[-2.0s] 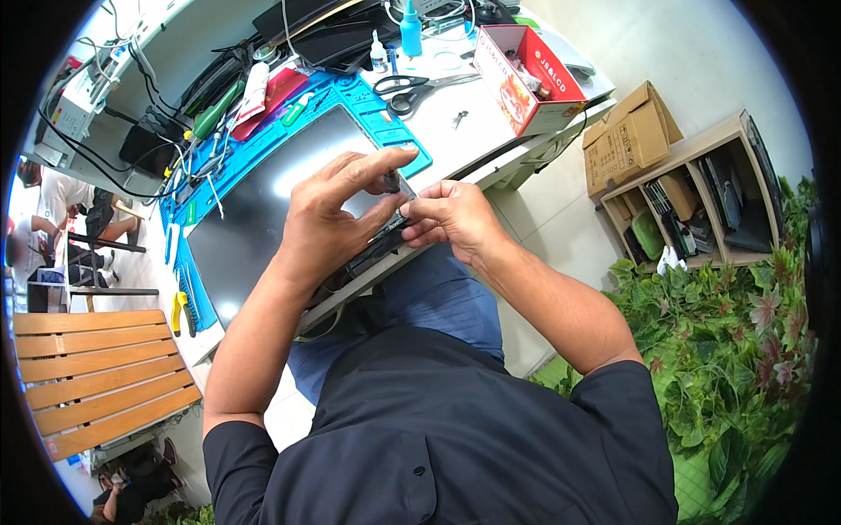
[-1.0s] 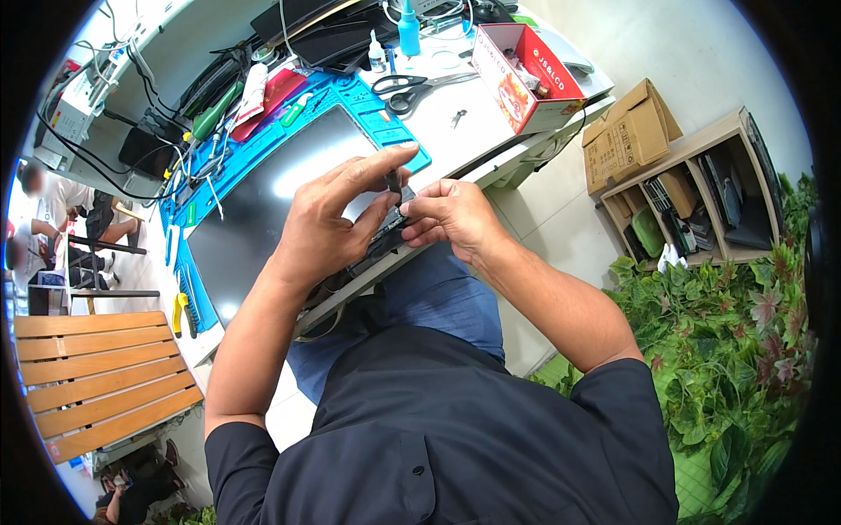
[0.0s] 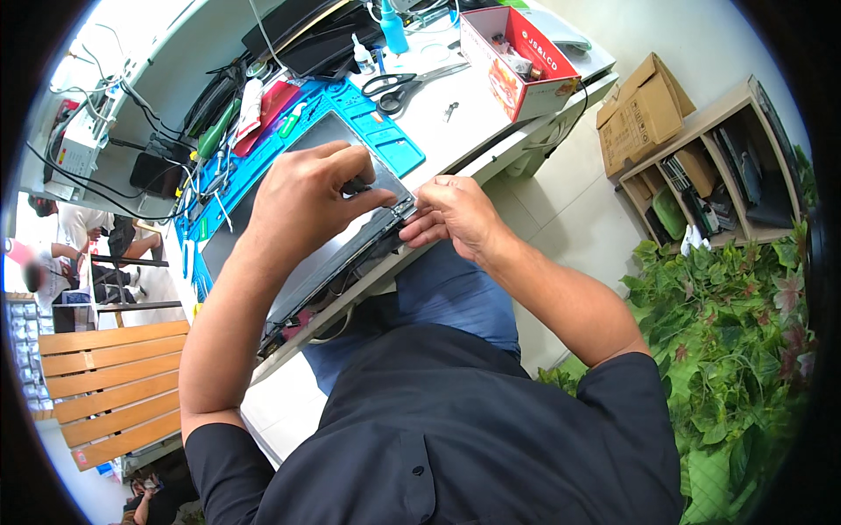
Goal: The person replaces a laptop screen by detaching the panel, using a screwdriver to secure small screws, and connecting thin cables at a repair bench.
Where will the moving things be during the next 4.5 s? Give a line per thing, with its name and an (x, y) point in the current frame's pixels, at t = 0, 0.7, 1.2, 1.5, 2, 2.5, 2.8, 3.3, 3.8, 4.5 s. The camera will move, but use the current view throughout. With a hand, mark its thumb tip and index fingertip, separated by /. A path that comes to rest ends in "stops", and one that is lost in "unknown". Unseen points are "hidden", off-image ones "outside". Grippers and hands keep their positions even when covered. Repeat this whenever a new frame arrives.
left hand: (386, 200)/(355, 184) (380, 203)/(382, 190) (390, 195)/(383, 178) (389, 201)/(392, 185) (376, 194)/(388, 183) (383, 201)/(392, 185) (378, 201)/(399, 190) (379, 196)/(390, 177) stops
right hand: (419, 192)/(417, 206) (414, 193)/(410, 206) (403, 199)/(406, 206) (402, 200)/(406, 206) (406, 193)/(407, 204) (410, 190)/(406, 204) (412, 187)/(406, 203) (413, 187)/(407, 203) (415, 186)/(408, 203) (409, 191)/(409, 205)

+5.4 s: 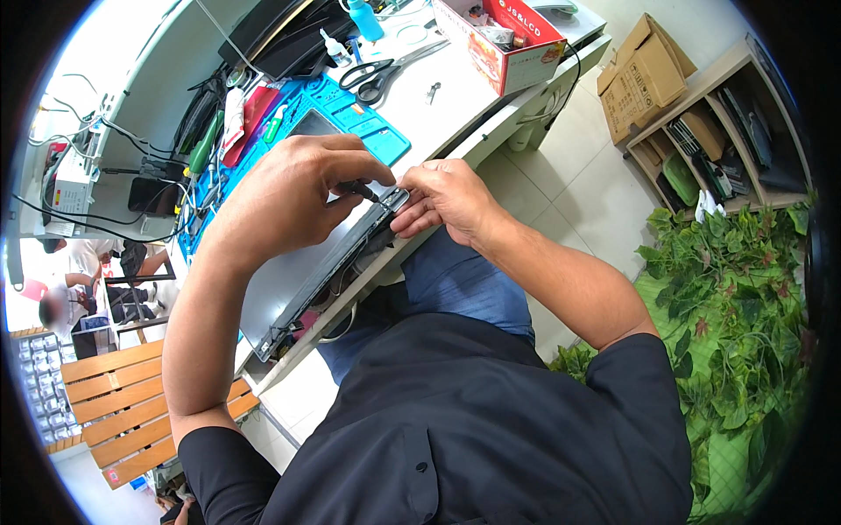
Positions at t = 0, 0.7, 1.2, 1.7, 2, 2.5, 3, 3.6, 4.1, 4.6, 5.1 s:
left hand: (368, 197)/(379, 178) (360, 190)/(365, 164) (368, 186)/(368, 162) (368, 190)/(373, 167) (366, 194)/(384, 174) (363, 189)/(378, 167) (360, 195)/(386, 176) (360, 188)/(376, 151) (369, 188)/(389, 152) (362, 189)/(374, 119) (365, 196)/(358, 107)

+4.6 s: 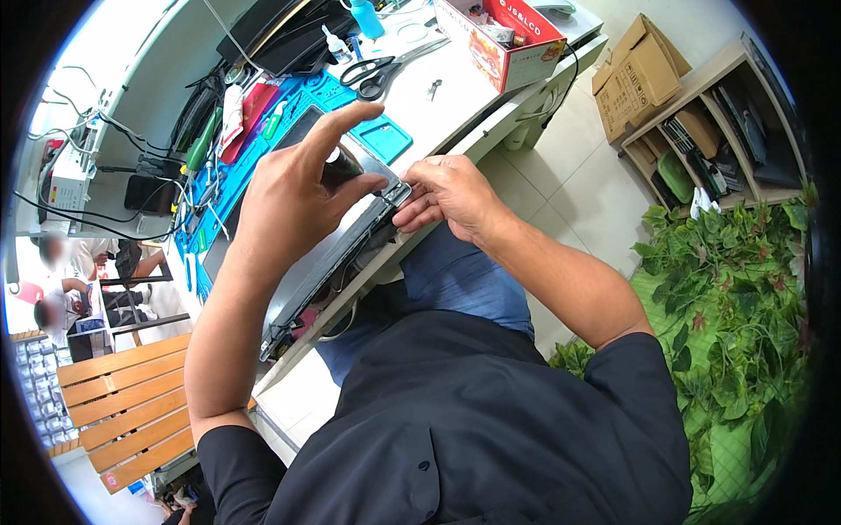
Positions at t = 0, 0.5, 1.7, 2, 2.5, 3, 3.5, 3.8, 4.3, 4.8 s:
black and green precision screwdriver: (344, 169) (346, 167) (338, 156) (338, 157) (338, 157) (342, 162) (351, 160) (355, 162) (363, 168) (363, 166)
left hand: (365, 183)/(379, 113) (368, 190)/(364, 101) (362, 172)/(327, 100) (362, 173)/(328, 101) (362, 175)/(328, 105) (370, 176)/(337, 107) (381, 177)/(358, 112) (380, 180)/(364, 113) (385, 188)/(383, 122) (385, 186)/(385, 118)
right hand: (406, 169)/(401, 188) (407, 169)/(399, 188) (408, 169)/(402, 188) (407, 170)/(402, 188) (408, 170)/(401, 188) (408, 172)/(401, 189) (396, 188)/(399, 191) stops

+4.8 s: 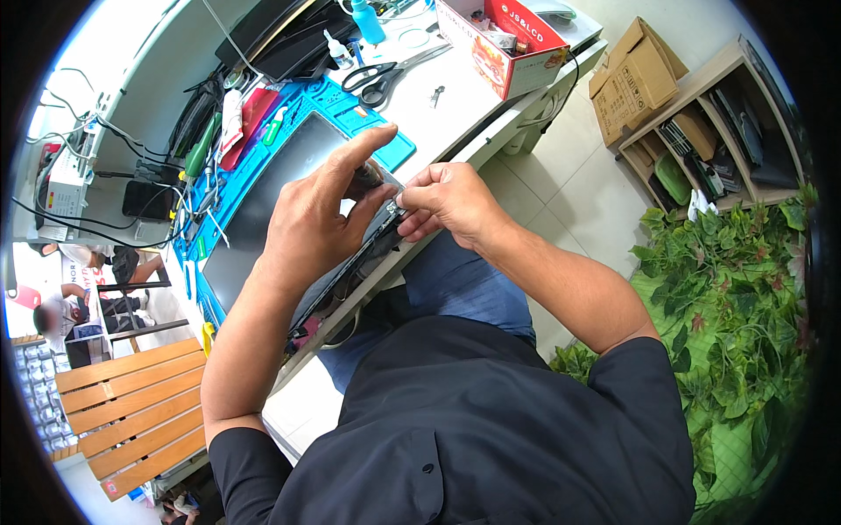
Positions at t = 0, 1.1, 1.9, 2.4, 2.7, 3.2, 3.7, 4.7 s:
left hand: (390, 195)/(391, 126) (369, 191)/(373, 178) (383, 196)/(399, 184) (383, 181)/(383, 162) (381, 182)/(387, 163) (383, 190)/(397, 176) (382, 187)/(394, 171) (375, 184)/(390, 163)

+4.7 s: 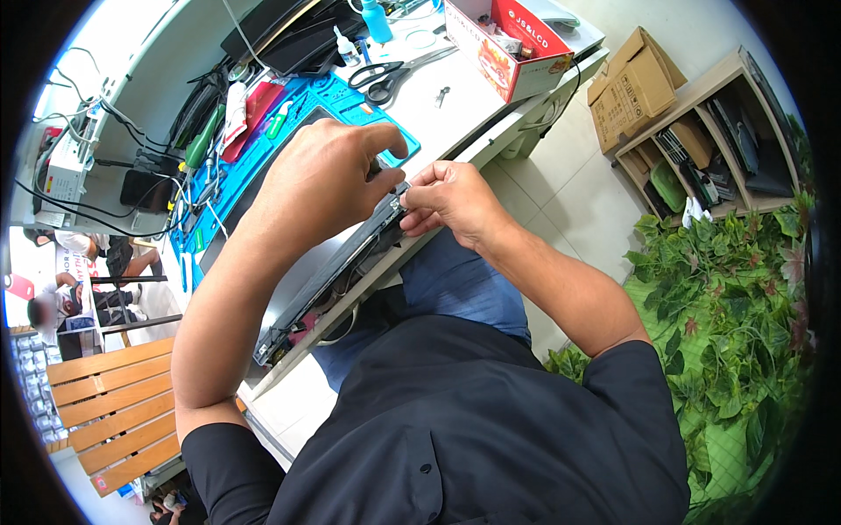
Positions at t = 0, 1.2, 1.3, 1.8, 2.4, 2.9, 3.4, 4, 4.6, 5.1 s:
black and green precision screwdriver: (374, 168) (346, 168) (334, 165) (343, 177) hidden hidden (365, 169) (362, 166) (360, 168) (270, 247)
left hand: (380, 179)/(396, 159) (377, 180)/(351, 103) (369, 174)/(332, 102) (373, 184)/(347, 113) (404, 187)/(412, 120) (397, 183)/(393, 113) (393, 175)/(369, 112) (389, 170)/(362, 112) (389, 171)/(362, 113) (308, 239)/(243, 193)
right hand: (402, 195)/(409, 193) (415, 180)/(411, 192) (418, 183)/(413, 190) (411, 190)/(412, 183) (420, 191)/(415, 187) (420, 190)/(416, 187) (420, 190)/(415, 184) (413, 188)/(413, 183) (417, 184)/(419, 181) (450, 172)/(449, 173)

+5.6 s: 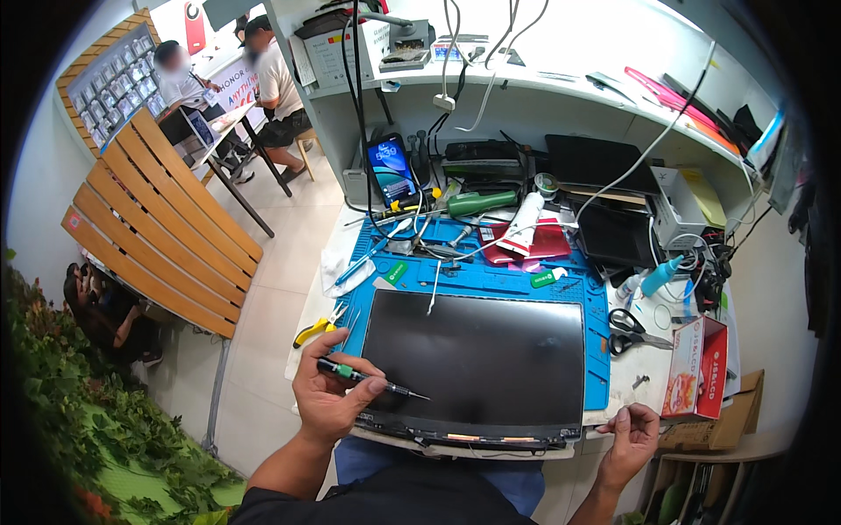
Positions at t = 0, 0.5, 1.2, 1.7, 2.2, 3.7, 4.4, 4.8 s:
black and green precision screwdriver: (357, 377) (356, 341) (328, 339) (305, 355) (299, 363) (302, 355) (290, 339) (274, 336)
left hand: (383, 381)/(343, 329) (373, 337)/(330, 290) (333, 322)/(303, 274) (306, 333)/(277, 288) (298, 348)/(274, 303) (303, 334)/(275, 292) (273, 326)/(274, 294) (258, 326)/(273, 302)
right hand: (624, 411)/(630, 409) (628, 386)/(637, 381) (616, 381)/(630, 372) (633, 329)/(638, 315) (604, 319)/(606, 309) (600, 293)/(602, 290) (643, 399)/(647, 399) (541, 515)/outside

